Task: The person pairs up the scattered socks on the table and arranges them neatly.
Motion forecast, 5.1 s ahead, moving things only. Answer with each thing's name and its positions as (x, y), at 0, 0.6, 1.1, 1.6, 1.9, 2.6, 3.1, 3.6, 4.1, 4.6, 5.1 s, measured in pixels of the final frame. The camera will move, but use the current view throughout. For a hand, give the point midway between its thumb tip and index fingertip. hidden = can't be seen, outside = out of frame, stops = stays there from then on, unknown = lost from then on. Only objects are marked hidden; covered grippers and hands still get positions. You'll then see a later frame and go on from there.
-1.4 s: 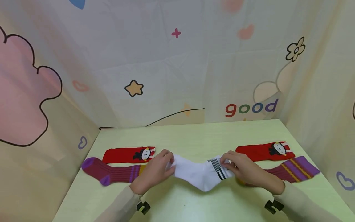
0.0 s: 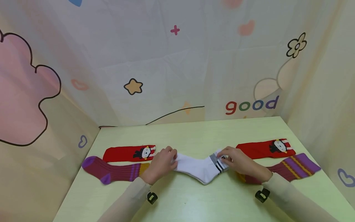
white socks with black stripes: (199, 168) (199, 169) (199, 168) (199, 169) (199, 169) (198, 169) (198, 169) (197, 167) (197, 160) (196, 153) (196, 146)
left hand: (179, 157) (179, 159) (178, 159) (181, 158) (185, 161) (190, 169) (190, 170) (190, 167) (190, 162) (190, 155) (190, 147)
right hand: (218, 157) (218, 160) (219, 160) (217, 160) (213, 161) (208, 170) (208, 170) (208, 168) (207, 160) (207, 153) (207, 146)

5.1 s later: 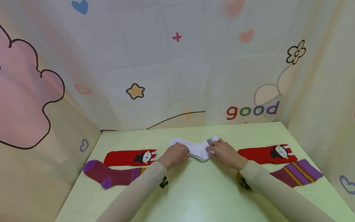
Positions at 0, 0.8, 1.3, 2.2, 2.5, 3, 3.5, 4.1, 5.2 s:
white socks with black stripes: (197, 150) (196, 142) (196, 138) (196, 134) (196, 134) (196, 134) (196, 134) (195, 134) (196, 131)
left hand: (191, 151) (191, 145) (190, 142) (189, 138) unknown
right hand: (208, 151) (207, 144) (207, 141) (207, 137) (207, 137) (207, 137) (207, 137) (204, 135) (183, 133)

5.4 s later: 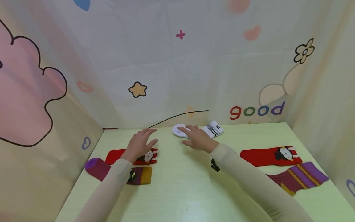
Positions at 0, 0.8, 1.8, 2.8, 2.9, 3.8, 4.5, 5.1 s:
red sock with cartoon rabbit: (140, 160) (140, 160) (140, 160) (125, 156) stops
left hand: (160, 134) (150, 137) (135, 139) (127, 149) stops
right hand: (183, 133) (170, 137) (157, 143) (149, 151) (149, 151) (150, 154) stops

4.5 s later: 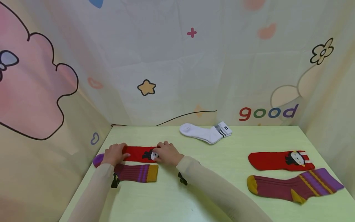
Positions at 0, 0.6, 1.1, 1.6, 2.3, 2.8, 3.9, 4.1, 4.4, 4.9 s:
red sock with cartoon rabbit: (136, 154) (136, 154) (135, 154) (134, 152) (135, 147) (140, 145) (162, 145) (169, 147) (178, 151) (192, 159)
left hand: (133, 149) (134, 148) (130, 151) (127, 150) (122, 142) (124, 139) (142, 141) (148, 142) (155, 145) (168, 152)
right hand: (157, 154) (158, 153) (156, 150) (156, 148) (159, 145) (164, 141) (188, 141) (195, 142) (203, 146) (217, 154)

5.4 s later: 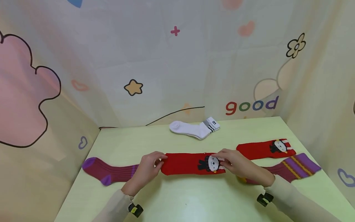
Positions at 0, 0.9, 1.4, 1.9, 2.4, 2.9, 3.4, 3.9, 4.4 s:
red sock with cartoon rabbit: (191, 163) (198, 176) (197, 177) (198, 176) (199, 176) (199, 176) (200, 176) (206, 177) (206, 177)
left hand: (169, 157) (174, 167) (174, 169) (175, 170) (175, 170) (175, 170) (176, 170) (188, 161) (204, 151)
right hand: (215, 157) (219, 170) (220, 171) (222, 170) (222, 170) (221, 171) (222, 170) (229, 154) (249, 140)

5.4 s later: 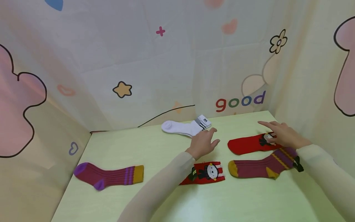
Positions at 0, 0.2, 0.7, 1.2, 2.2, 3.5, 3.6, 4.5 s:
left hand: (217, 135) (221, 135) (228, 138) (232, 143) (235, 146) (239, 141) (238, 141) (231, 139)
right hand: (258, 130) (261, 131) (264, 133) (264, 135) (265, 136) (269, 134) (270, 135) (267, 129)

